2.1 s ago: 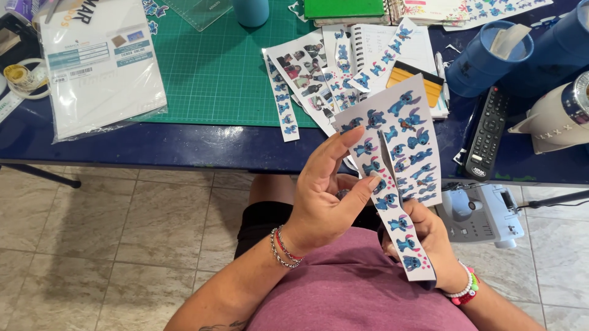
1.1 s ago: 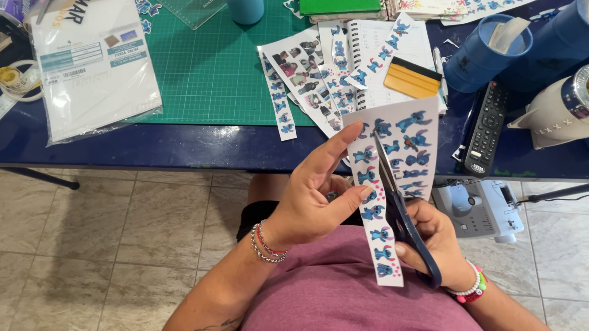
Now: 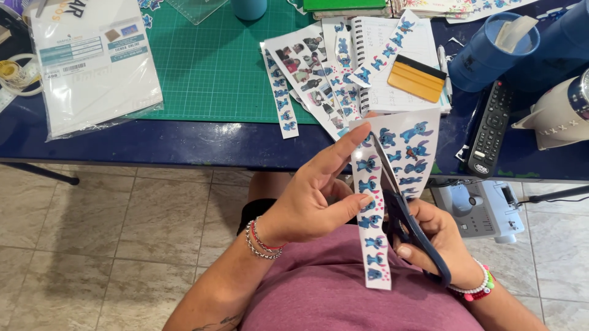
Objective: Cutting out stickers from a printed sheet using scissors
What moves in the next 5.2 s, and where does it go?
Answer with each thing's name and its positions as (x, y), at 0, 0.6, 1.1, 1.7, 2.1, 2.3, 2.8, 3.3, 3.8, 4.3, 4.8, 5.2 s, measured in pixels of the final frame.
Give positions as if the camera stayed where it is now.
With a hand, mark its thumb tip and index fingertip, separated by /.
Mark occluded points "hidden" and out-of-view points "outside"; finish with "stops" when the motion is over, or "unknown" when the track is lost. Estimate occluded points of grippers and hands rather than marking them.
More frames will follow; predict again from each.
dark blue-handled scissors: (399, 200) (397, 197) (393, 183) (367, 165) (363, 152) (362, 150) (357, 107) (404, 122) (418, 120) (420, 177) (414, 179) (411, 178)
Stitch sticker sheet: (401, 152) (398, 148) (388, 130) (379, 91) (370, 75) (372, 70) (350, 105) (353, 112) (365, 78) (349, 67) (347, 76) (348, 75)
Stitch sticker strip with pink hearts: (371, 211) (371, 206) (372, 193) (376, 157) (381, 142) (388, 126) (371, 89) (371, 89) (371, 89) hidden hidden hidden
left hand: (369, 199)/(367, 128) (369, 195)/(370, 123) (364, 175)/(357, 103) (364, 129)/(345, 68) (360, 107)/(337, 55) (353, 102)/(336, 54) (328, 79)/(321, 48) (348, 71)/(341, 55) (363, 88)/(353, 57) (352, 93)/(337, 47) (351, 111)/(338, 60) (351, 113)/(340, 59)
right hand: (398, 249)/(392, 227) (394, 244)/(398, 228) (391, 227)/(388, 212) (360, 186)/(363, 165) (350, 167)/(356, 165) (352, 164)/(357, 150) (350, 146)/(360, 143) (393, 153)/(400, 151) (419, 160)/(397, 140) (438, 213)/(403, 173) (439, 214)/(390, 178) (441, 216)/(394, 191)

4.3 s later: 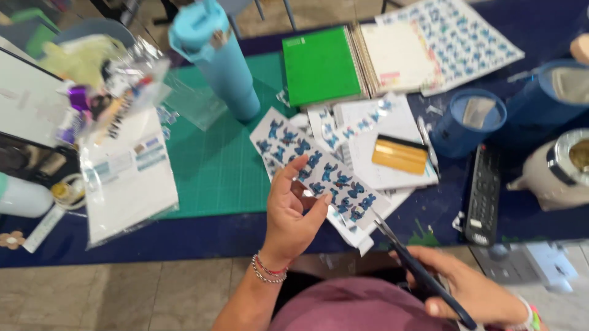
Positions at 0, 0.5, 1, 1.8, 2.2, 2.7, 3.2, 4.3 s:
dark blue-handled scissors: (408, 259) (397, 268) (396, 266) stops
left hand: (326, 194)/(307, 158) (326, 213)/(308, 171) (325, 215)/(309, 171) (331, 219)/(315, 175) (330, 219)/(315, 175) (331, 219)/(315, 174) (332, 218)/(313, 174) (337, 223)/(315, 178)
right hand: (425, 304)/(395, 251) (417, 314)/(380, 262) (421, 314)/(386, 275) (418, 309)/(383, 274) (418, 309)/(384, 276) (417, 308)/(386, 279) (412, 308)/(389, 279) (403, 304)/(387, 285)

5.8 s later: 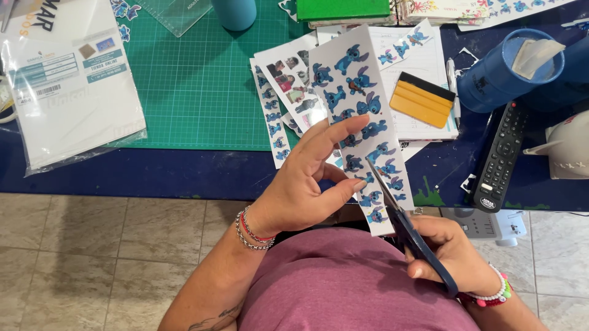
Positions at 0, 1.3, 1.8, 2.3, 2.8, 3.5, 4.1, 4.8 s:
dark blue-handled scissors: (400, 219) (408, 248) (412, 255) (415, 257) (415, 258) (418, 259) (405, 218) (396, 207)
Stitch sticker sheet: (361, 129) (365, 129) (370, 139) (376, 141) (378, 145) (376, 145) (377, 146) (377, 154)
left hand: (360, 182)/(363, 122) (360, 158)/(356, 116) (362, 162)/(356, 122) (368, 167)/(366, 127) (369, 171)/(369, 131) (370, 175)/(367, 135) (364, 176)/(370, 135) (360, 161)/(351, 119)
right hand: (414, 273)/(413, 262) (400, 265)/(395, 257) (399, 262)/(378, 226) (402, 263)/(391, 250) (405, 267)/(391, 244) (405, 266)/(400, 228) (406, 271)/(398, 202) (386, 252)/(407, 182)

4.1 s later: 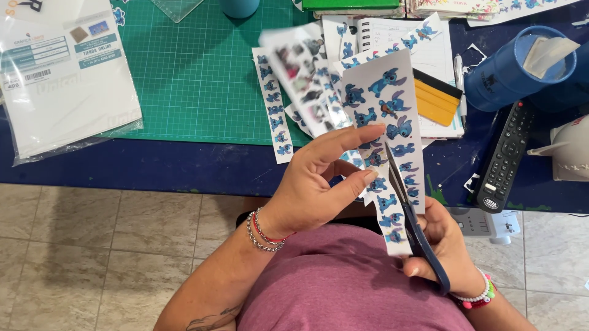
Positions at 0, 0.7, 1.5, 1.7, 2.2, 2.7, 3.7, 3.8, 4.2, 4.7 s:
dark blue-handled scissors: (410, 216) (400, 205) (415, 256) (415, 256) (407, 236) (411, 205) (394, 195) stops
Stitch sticker sheet: (387, 143) (386, 152) (381, 144) (382, 144) (358, 129) (357, 142) (382, 156) (382, 157) (379, 155) (384, 159)
left hand: (372, 173)/(381, 131) (368, 158)/(360, 114) (365, 153)/(354, 113) (366, 154)/(353, 113) (346, 137)/(331, 96) (340, 143)/(335, 100) (370, 175)/(359, 114) (370, 175)/(360, 114) (369, 177)/(362, 114) (369, 177)/(364, 128)
right hand: (410, 270)/(402, 200) (388, 250)/(412, 180) (387, 245)/(408, 180) (388, 247)/(412, 179) (398, 258)/(397, 193) (434, 258)/(396, 194) (389, 235)/(390, 219) (390, 237)/(391, 219) (391, 238)/(394, 224) (392, 236)/(397, 222)

